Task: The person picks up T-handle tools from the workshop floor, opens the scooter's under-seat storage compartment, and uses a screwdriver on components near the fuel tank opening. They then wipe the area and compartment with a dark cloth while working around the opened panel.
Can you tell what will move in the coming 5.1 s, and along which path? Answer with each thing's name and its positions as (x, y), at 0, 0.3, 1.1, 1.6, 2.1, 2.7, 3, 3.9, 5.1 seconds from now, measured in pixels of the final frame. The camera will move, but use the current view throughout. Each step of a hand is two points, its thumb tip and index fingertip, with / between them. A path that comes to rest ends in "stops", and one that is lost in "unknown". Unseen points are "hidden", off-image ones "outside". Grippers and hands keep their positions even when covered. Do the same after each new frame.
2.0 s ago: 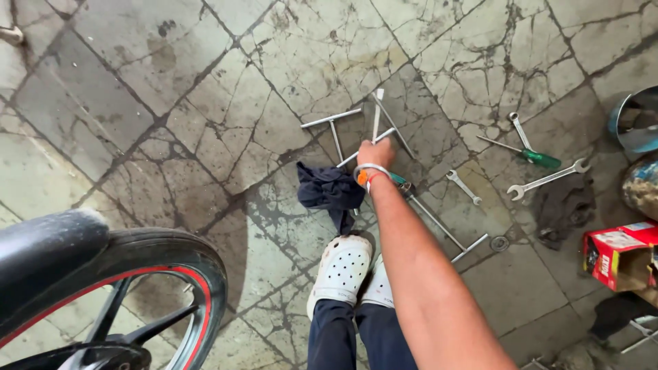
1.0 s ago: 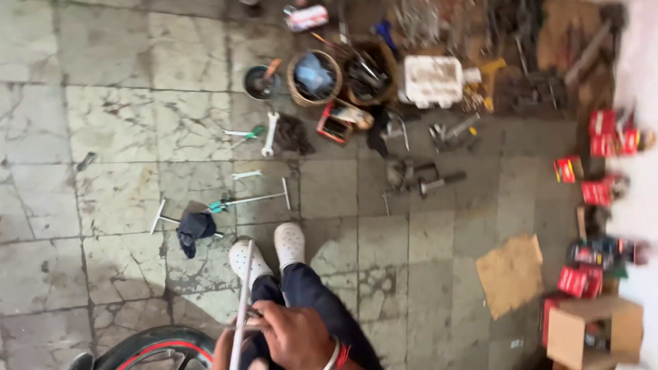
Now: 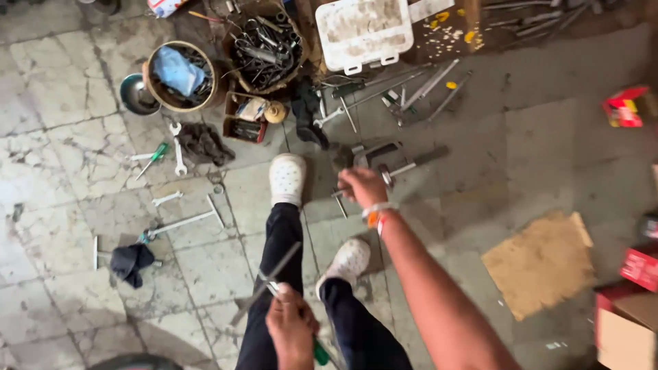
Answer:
steel T-handle socket wrench: (280, 294) (333, 184) (325, 181) (321, 169) (325, 199) (318, 207) (308, 202) (311, 192) (304, 191)
green-handled screwdriver: (303, 329) (331, 172) (322, 173) (318, 163) (333, 211) (316, 202) (304, 195) (306, 186) (299, 186)
white plastic socket box with hinged lid: (364, 31) (361, 58) (360, 34) (363, 59) stops
long black cloth: (308, 123) (308, 123) (308, 123) (308, 123) (308, 123) (306, 130) (305, 114) (367, 125) (367, 125)
small dark navy cloth: (302, 95) (302, 95) (302, 95) (302, 95) (302, 95) (302, 95) (302, 95) (303, 111) (350, 133)
left hand: (280, 283)/(297, 300) (321, 188)/(335, 191) (332, 180)/(341, 193) (329, 168)/(336, 180) (333, 196)/(340, 213) (325, 205)/(335, 218) (316, 198)/(327, 210) (319, 187)/(331, 195) (312, 188)/(324, 200)
right hand: (344, 169)/(340, 173) (353, 70)/(363, 70) outside/(364, 1) (366, 87)/(364, 68) (344, 178)/(344, 161) (310, 147)/(313, 134) (300, 133)/(296, 124) (301, 125)/(303, 121) (316, 118)/(323, 119)

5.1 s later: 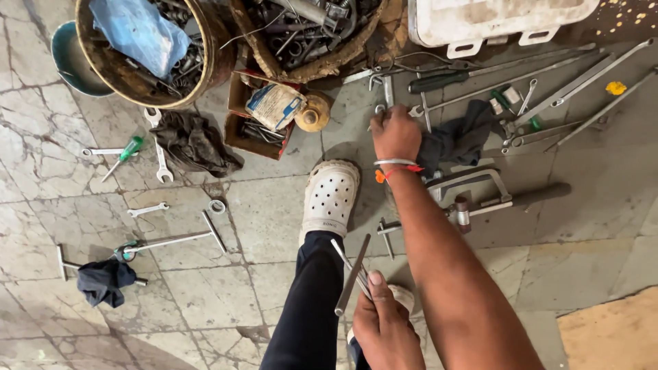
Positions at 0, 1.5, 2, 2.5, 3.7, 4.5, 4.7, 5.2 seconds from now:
steel T-handle socket wrench: (358, 277) hidden hidden hidden outside outside outside outside
green-handled screwdriver: (349, 265) hidden hidden hidden hidden outside outside outside

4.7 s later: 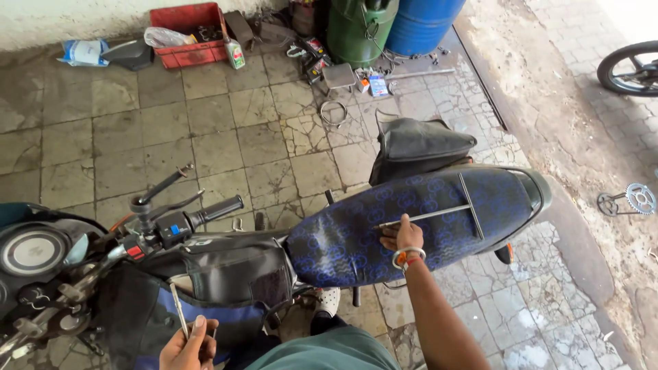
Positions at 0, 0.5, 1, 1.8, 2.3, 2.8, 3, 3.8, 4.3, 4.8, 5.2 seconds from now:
green-handled screwdriver: (183, 321) (231, 279) (283, 261) (240, 282) (170, 295) (189, 279) (180, 281) (171, 341) (209, 345) (205, 353) (204, 352)
black and blue tank cover flap: (180, 313) (180, 313) (175, 313) outside outside outside stops
metal fuel tank cap: (181, 283) (181, 283) (181, 283) (181, 283) (181, 283) (181, 283) (177, 295) (150, 308) (162, 307) (176, 301) (177, 301)
left hand: (202, 319)/(215, 328) (231, 266)/(247, 276) (177, 346)/outside (23, 337)/outside (64, 322)/(40, 311) (167, 321)/(138, 291) (158, 325)/(132, 298) (147, 318)/(167, 313) (169, 323)/(152, 287) (182, 319)/(167, 282) (178, 321)/(165, 291)
right hand: (404, 214)/(391, 226) (243, 319)/(243, 297) (282, 274)/(283, 274) (243, 298)/(240, 296) (180, 306)/(191, 299) (194, 291)/(203, 282) (187, 296)/(195, 284) (181, 357)/(186, 360) (214, 361)/(224, 351) outside/(216, 358) (204, 369)/(214, 359)

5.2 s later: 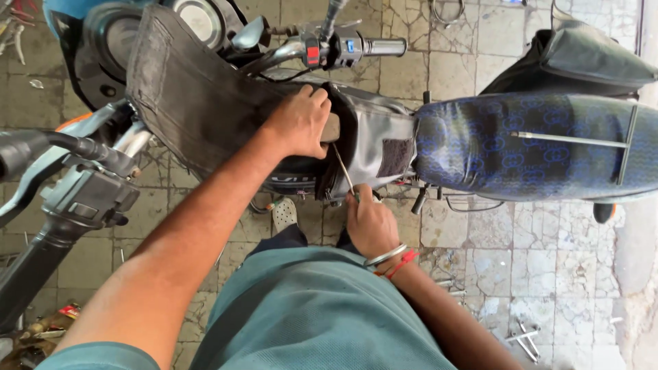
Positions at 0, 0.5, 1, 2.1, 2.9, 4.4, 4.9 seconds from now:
green-handled screwdriver: (350, 182) (335, 181) (333, 176) (337, 156) (336, 157) (347, 150) (344, 156)
right hand: (349, 196)/(356, 192) (330, 189)/(337, 185) (328, 184)/(333, 187) (338, 158)/(333, 186) (338, 155)/(338, 182) (346, 170)/(349, 164) (344, 171)/(345, 158)

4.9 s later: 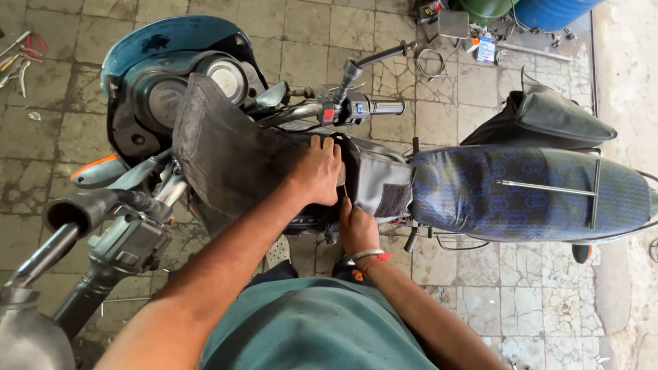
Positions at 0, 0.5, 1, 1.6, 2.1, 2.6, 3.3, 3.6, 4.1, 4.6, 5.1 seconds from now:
green-handled screwdriver: (347, 198) (342, 196) (341, 175) (341, 194) (324, 145) (380, 190) (530, 195) (617, 174) (642, 193) (398, 200) (313, 141)
metal fuel tank cap: (338, 174) (328, 170) (322, 176) (330, 171) (319, 163) (311, 170) (489, 207) (576, 175) (582, 180) stops
left hand: (330, 184)/(327, 157) (325, 190)/(315, 156) (324, 193)/(313, 152) (327, 187)/(317, 153) (314, 171)/(311, 150) (304, 175)/(305, 179) (440, 208)/(436, 212) (391, 210)/(389, 207) (367, 222)/(364, 221) (388, 188)/(398, 184) (312, 166)/(320, 166)
right hand: (346, 212)/(347, 200) (340, 195)/(343, 217) (348, 198)/(348, 186) (338, 201)/(340, 199) (331, 151)/(336, 145) (384, 203)/(375, 219) (505, 198)/(506, 202) (594, 169)/(597, 174) (621, 187)/(616, 195) (416, 212)/(398, 209) (387, 209)/(375, 210)

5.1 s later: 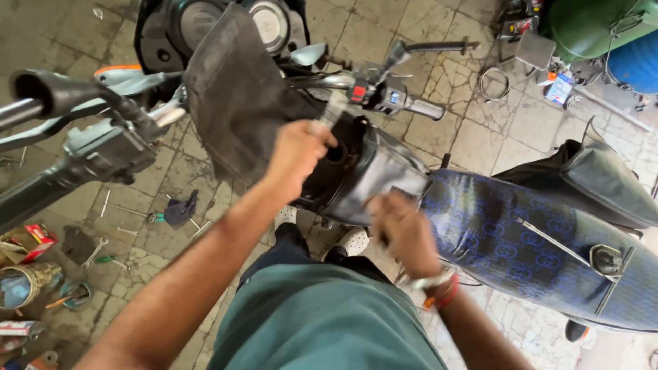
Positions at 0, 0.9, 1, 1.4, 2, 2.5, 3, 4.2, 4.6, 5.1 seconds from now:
green-handled screwdriver: (332, 115) (371, 169) (373, 173) (365, 170) (382, 149) (373, 143) (370, 139) (364, 109) (365, 133) (374, 129)
left hand: (322, 140)/(330, 144) (344, 163)/(349, 163) (348, 167)/(353, 166) (357, 170)/(359, 175) (364, 153)/(369, 145) (361, 143)/(371, 142) (362, 141)/(372, 140) (377, 91)/(371, 110) (373, 144)/(374, 102) (371, 148)/(370, 129)
right hand: (379, 210)/(367, 207) (368, 168)/(372, 164) (360, 171)/(366, 167) (361, 180)/(377, 181) (443, 112)/(421, 144) (401, 98)/(392, 131) (404, 90)/(389, 121) (359, 111)/(362, 103) (396, 97)/(374, 123) (368, 133)/(377, 115)

